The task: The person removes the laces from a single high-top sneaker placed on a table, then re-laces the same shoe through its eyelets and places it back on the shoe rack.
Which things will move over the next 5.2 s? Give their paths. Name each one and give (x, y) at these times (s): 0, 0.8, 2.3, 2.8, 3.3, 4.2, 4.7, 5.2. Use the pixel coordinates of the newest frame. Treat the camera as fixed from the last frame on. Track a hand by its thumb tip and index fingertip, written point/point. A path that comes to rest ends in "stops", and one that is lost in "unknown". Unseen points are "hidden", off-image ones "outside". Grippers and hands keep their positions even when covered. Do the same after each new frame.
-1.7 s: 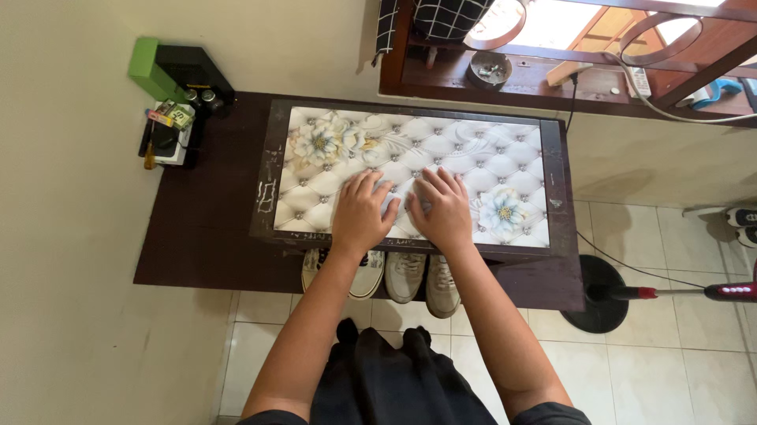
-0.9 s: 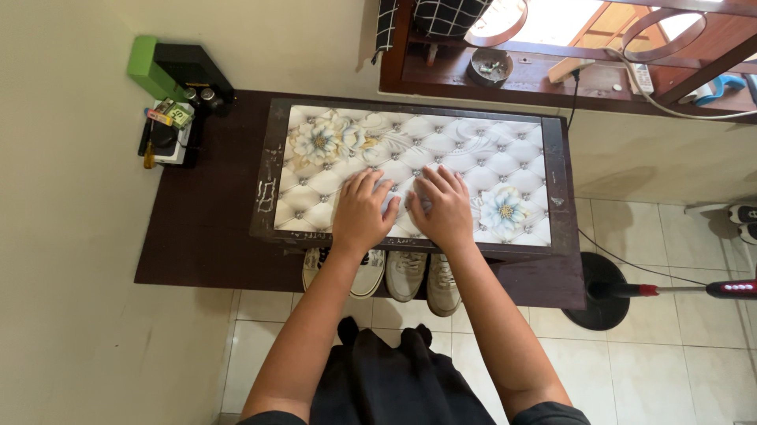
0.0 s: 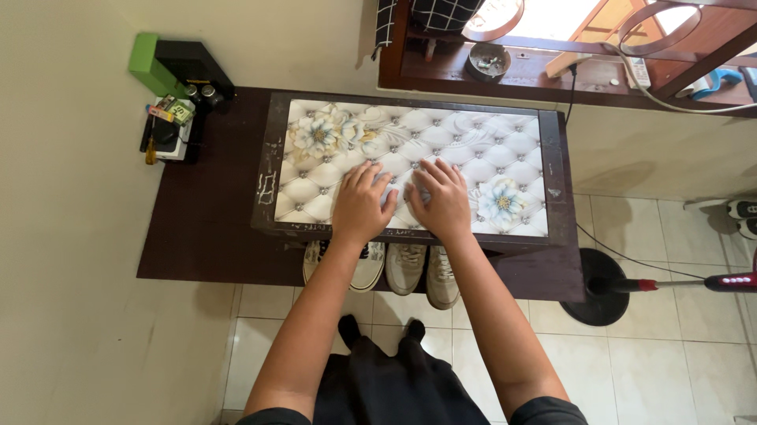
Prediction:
cream checkered sneaker: (316, 260) (316, 260) (313, 282) (329, 322) (384, 270) (436, 154) stops
black shoelace: (323, 248) (323, 248) (317, 265) (327, 301) (391, 258) (443, 148) (437, 151) (439, 156)
left hand: (393, 191)/(389, 175) (387, 188)/(383, 172) (303, 263)/(299, 269) (314, 324)/(298, 349) (355, 272)/(346, 267) (425, 165)/(405, 129) (422, 167)/(401, 136) (412, 161)/(406, 140)
right hand: (411, 186)/(416, 174) (406, 185)/(406, 171) (326, 275)/(334, 277) (336, 320)/(347, 287) (408, 288)/(414, 219) (434, 168)/(442, 140) (427, 168)/(439, 133) (454, 162)/(454, 141)

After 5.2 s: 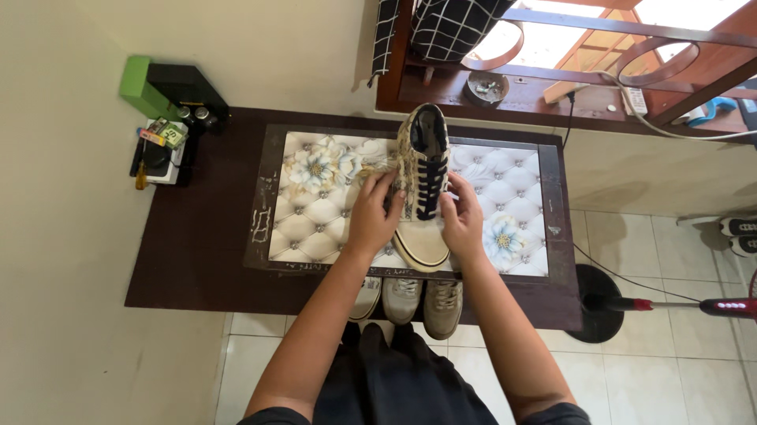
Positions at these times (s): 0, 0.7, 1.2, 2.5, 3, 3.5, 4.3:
left hand: (402, 193)/(396, 171) (424, 180)/(428, 161) (416, 183)/(427, 162) (416, 182)/(424, 154) (417, 180)/(415, 149) (415, 180)/(414, 150) (418, 178)/(422, 162)
right hand: (444, 194)/(444, 172) (446, 172)/(440, 160) (450, 185)/(448, 182) (474, 184)/(468, 183) (452, 175)/(452, 168) (456, 175)/(461, 159) (435, 201)/(465, 153)

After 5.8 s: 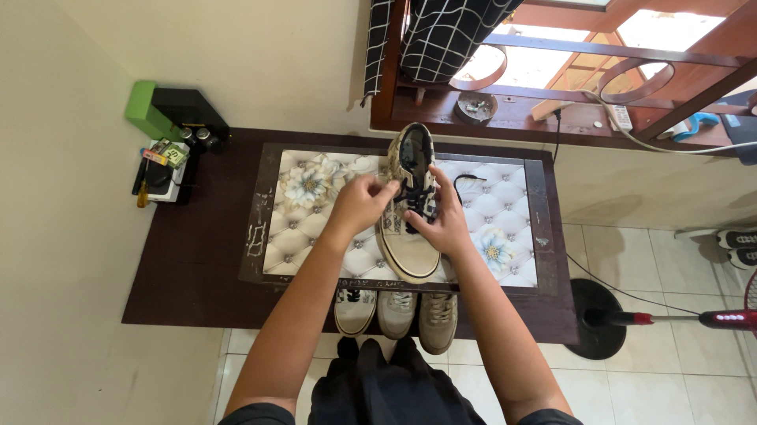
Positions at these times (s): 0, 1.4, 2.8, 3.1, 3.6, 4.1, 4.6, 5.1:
left hand: (395, 186)/(386, 195) (372, 208)/(363, 207) (398, 195)/(372, 196) (393, 194)/(389, 200) (379, 154)/(368, 147) (415, 214)/(411, 166) (417, 216)/(404, 162) (419, 217)/(405, 161)
right hand: (407, 215)/(432, 166) (412, 209)/(435, 164) (413, 208)/(438, 173) (434, 203)/(440, 202) (446, 159)/(449, 147) (430, 189)/(425, 181) (434, 183)/(443, 183) (456, 200)/(455, 197)

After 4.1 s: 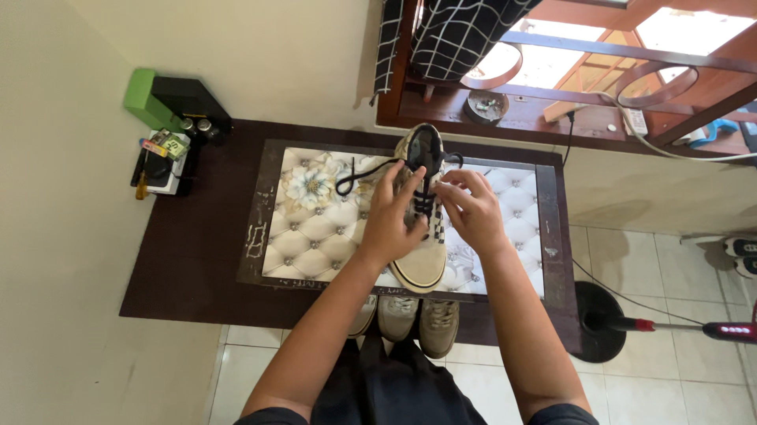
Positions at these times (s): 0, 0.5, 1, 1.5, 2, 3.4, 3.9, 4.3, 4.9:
left hand: (424, 219)/(422, 170) (426, 220)/(415, 165) (427, 222)/(415, 164) (427, 221)/(415, 163) (426, 220)/(411, 160) (426, 217)/(406, 161) (420, 191)/(418, 187) (417, 197)/(405, 204) (400, 208)/(396, 224)
right hand: (440, 194)/(436, 186) (445, 188)/(454, 189) (465, 205)/(464, 202) (462, 199)/(465, 196) (440, 197)/(446, 192) (457, 199)/(460, 195) (417, 228)/(442, 172) (421, 228)/(437, 174) (423, 223)/(439, 174)

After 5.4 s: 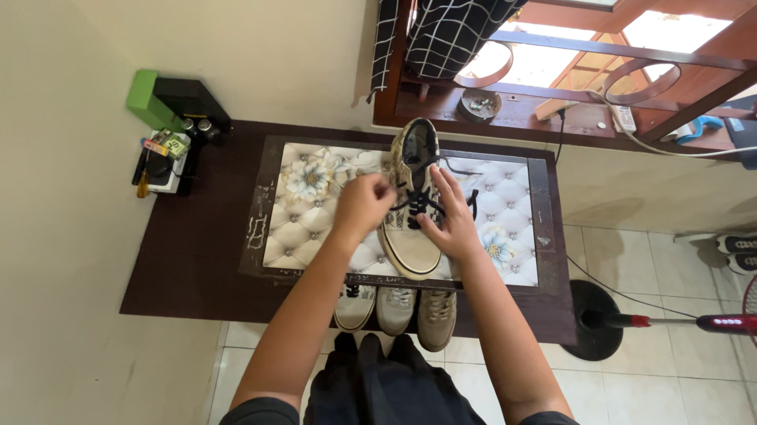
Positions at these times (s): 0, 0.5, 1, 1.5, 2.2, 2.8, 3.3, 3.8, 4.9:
left hand: (393, 193)/(388, 195) (408, 183)/(401, 185) (367, 192)/(356, 193) (380, 203)/(375, 214) (394, 189)/(389, 194) (386, 154)/(379, 146) (424, 215)/(409, 184) (414, 207)/(402, 181) (394, 206)/(400, 183)
right hand: (420, 216)/(434, 168) (421, 214)/(435, 167) (422, 215)/(435, 166) (423, 215)/(437, 168) (446, 197)/(446, 198) (446, 167)/(446, 150) (434, 195)/(428, 187) (439, 211)/(442, 206) (435, 193)/(441, 188)

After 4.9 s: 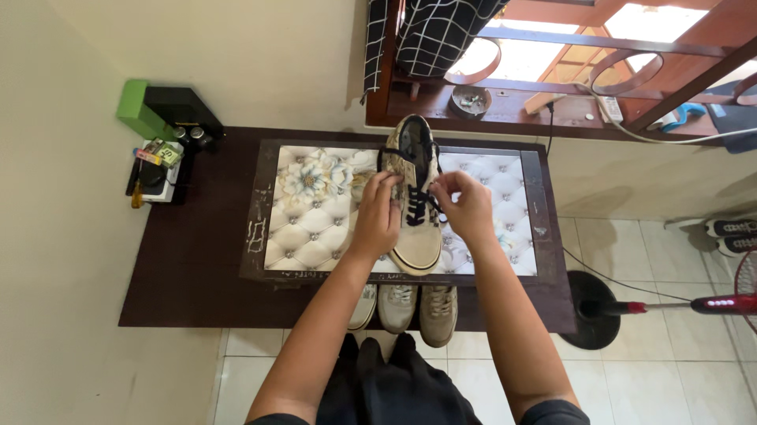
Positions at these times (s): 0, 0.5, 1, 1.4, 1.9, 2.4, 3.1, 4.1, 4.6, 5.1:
left hand: (394, 202)/(399, 179) (393, 200)/(397, 177) (390, 199)/(398, 174) (387, 197)/(397, 180) (391, 195)/(398, 180) (389, 196)/(397, 178) (390, 195)/(398, 178) (409, 181)/(395, 189) (387, 184)/(379, 193) (364, 205)/(355, 209)
right hand: (433, 188)/(439, 182) (445, 191)/(452, 181) (448, 190)/(453, 187) (430, 193)/(436, 185) (459, 191)/(463, 185) (479, 188)/(482, 187) (470, 187)/(470, 186) (421, 210)/(436, 164) stops

